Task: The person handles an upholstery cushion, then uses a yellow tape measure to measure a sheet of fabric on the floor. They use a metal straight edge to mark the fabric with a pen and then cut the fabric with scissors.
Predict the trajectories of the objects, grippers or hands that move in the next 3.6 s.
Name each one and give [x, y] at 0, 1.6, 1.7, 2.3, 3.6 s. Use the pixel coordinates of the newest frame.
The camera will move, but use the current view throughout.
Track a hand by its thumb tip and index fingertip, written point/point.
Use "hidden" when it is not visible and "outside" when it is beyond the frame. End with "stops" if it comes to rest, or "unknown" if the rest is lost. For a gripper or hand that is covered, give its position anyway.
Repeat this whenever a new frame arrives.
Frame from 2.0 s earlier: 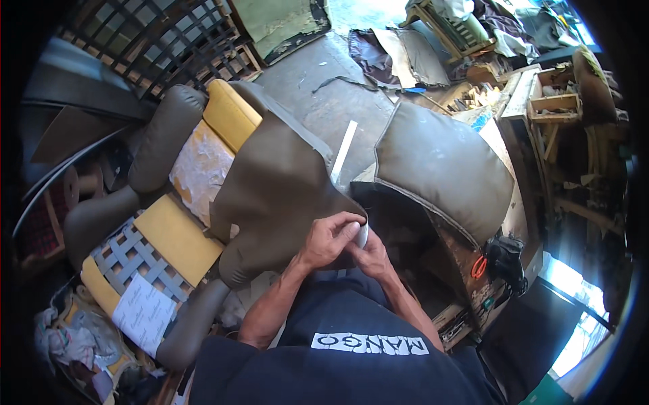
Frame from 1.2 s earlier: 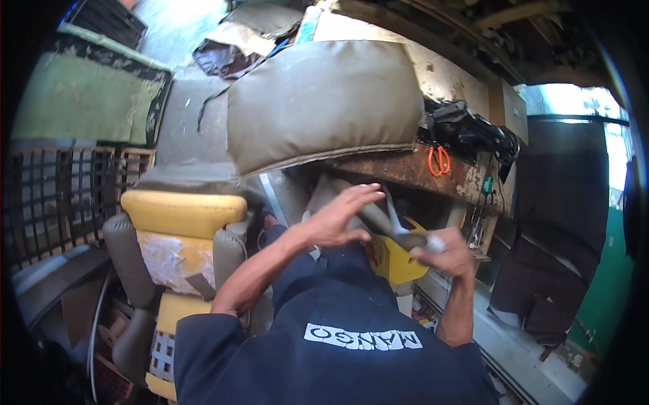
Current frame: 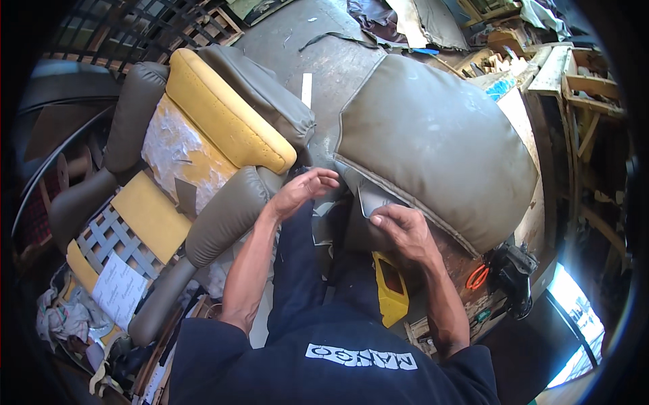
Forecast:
brown vinyl sheet with white printed backing: [363, 218] [346, 189] [348, 190] [313, 136] [316, 180]
left hand: [326, 184]/[334, 176] [332, 147]/[335, 149] [329, 144]/[331, 146] [313, 89]/[313, 93] [315, 114]/[312, 116]
right hand: [376, 222]/[376, 218] [391, 197]/[395, 196] [391, 201]/[395, 199] [365, 214]/[387, 194] [355, 248]/[363, 240]

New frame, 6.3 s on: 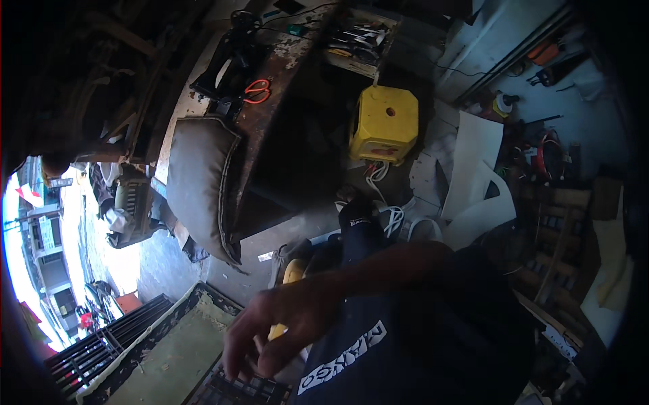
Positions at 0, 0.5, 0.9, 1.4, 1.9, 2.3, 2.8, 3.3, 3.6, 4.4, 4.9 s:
olive-brown upholstery cushion: [203, 184] [203, 184] [203, 184] [202, 166] [197, 181] [194, 247] [434, 253] [438, 181] [367, 185] [347, 191] [351, 194]
yellow plastic stool: [385, 124] [385, 124] [385, 124] [427, 81] [412, 79] stops
left hand: [278, 330]/[280, 329] [297, 237]/[295, 230] [333, 259]/[332, 258] [242, 197]/[223, 188] [194, 218]/[185, 215] [177, 350]/[178, 353] [432, 159]/[428, 166] [455, 227]/[448, 226] [376, 246]/[373, 242] [370, 191]/[360, 192] [382, 211]/[375, 206]
right hand: [271, 363]/[250, 365] [324, 187]/[317, 180] [408, 145]/[398, 130] [425, 106]/[423, 90] [439, 199]/[438, 197] [436, 156]/[434, 149] [429, 134]/[405, 148] [424, 109]/[418, 130] [333, 139]/[328, 157] [368, 187]/[357, 189] [358, 163]/[346, 160]

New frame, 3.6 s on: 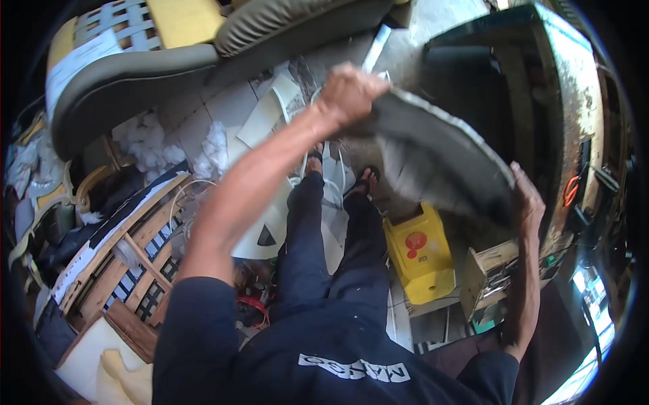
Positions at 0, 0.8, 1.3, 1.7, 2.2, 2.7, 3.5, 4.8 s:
olive-brown upholstery cushion: [441, 152] [394, 101] [383, 105] [397, 98] [398, 96] [391, 101] [394, 98] [396, 89]
left hand: [370, 89]/[379, 90] [376, 121]/[385, 112] [346, 114]/[357, 112] [349, 109]/[363, 107] [345, 106]/[357, 99] [340, 109]/[350, 103] [333, 108]/[330, 110] [354, 83]/[354, 82]
right hand: [519, 188]/[516, 164] [383, 124]/[391, 112] [408, 136]/[421, 130] [414, 132]/[424, 128] [448, 154]/[437, 149] [439, 152]/[432, 160] [448, 157]/[441, 160] [384, 223]/[388, 224]

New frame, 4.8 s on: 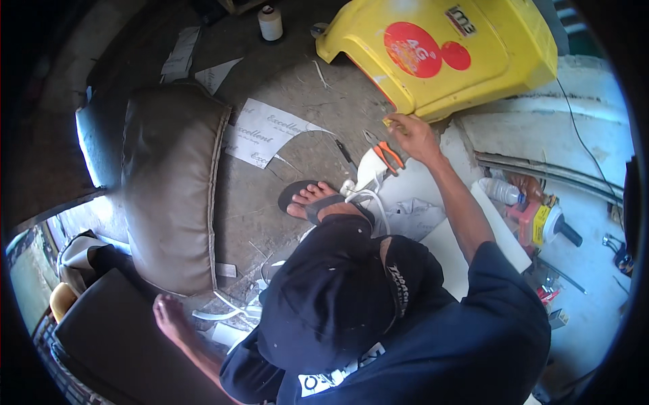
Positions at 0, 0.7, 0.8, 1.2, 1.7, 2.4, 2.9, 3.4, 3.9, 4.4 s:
yellow tape measure: hidden [449, 228] [449, 228] [395, 212] [299, 186] [258, 227] [231, 239] [215, 220] [219, 218] [219, 228]
left hand: [160, 302]/[163, 295] [214, 289]/[218, 283] [201, 298]/[206, 292] [243, 325]/[247, 320] [286, 218]/[259, 189] [243, 251]/[246, 248] [215, 267]/[219, 262] [213, 257]/[220, 252] [231, 246]/[210, 258] [234, 250]/[210, 260]
right hand: [391, 137]/[393, 126] [433, 279]/[435, 274] [420, 236]/[423, 233] [443, 233]/[451, 223] [295, 192]/[286, 186] [231, 207]/[232, 203] [237, 231]/[235, 226] [204, 187]/[205, 177] [211, 182]/[213, 174] [214, 187]/[215, 179]

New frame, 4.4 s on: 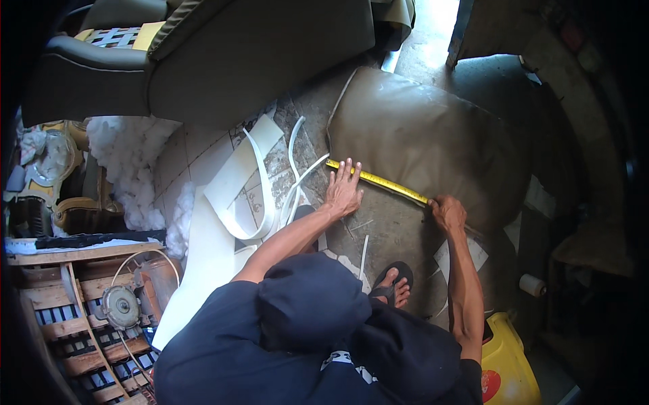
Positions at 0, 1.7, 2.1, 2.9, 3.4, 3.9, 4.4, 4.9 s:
yellow tape measure: [385, 183] [407, 189] [409, 203] [390, 180] [407, 210] [421, 220] stops
left hand: [361, 193]/[357, 164] [358, 179]/[355, 163] [366, 181]/[368, 169] [476, 221]/[476, 221] [482, 236]/[482, 235] stops
right hand: [431, 202]/[435, 204] [431, 203]/[434, 202] [429, 207]/[430, 207] [420, 185]/[417, 189] [468, 240]/[468, 245] [491, 251]/[491, 253] stops

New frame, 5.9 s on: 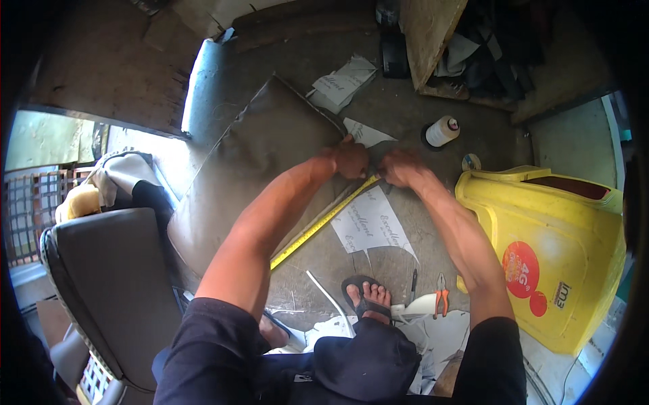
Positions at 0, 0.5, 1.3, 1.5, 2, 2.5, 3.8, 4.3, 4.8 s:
brown vinyl sheet with white printed backing: hidden hidden [72, 314] [72, 314] [72, 314] [72, 314] [244, 297] [275, 251] [275, 241]
olive-brown upholstery cushion: [259, 167] [244, 205] outside outside outside hidden hidden hidden hidden
yellow tape measure: [330, 218] [307, 279] hidden hidden hidden hidden hidden hidden hidden
left hand: [360, 176]/[361, 173] [298, 187]/[296, 169] unknown
right hand: [381, 171]/[382, 169] [344, 272]/[345, 268] [341, 244]/[343, 235] [323, 240]/[318, 222] [415, 186]/[420, 175] [456, 254]/[460, 254] [311, 323]/[298, 312] [327, 262]/[346, 213] [464, 355]/[475, 336]

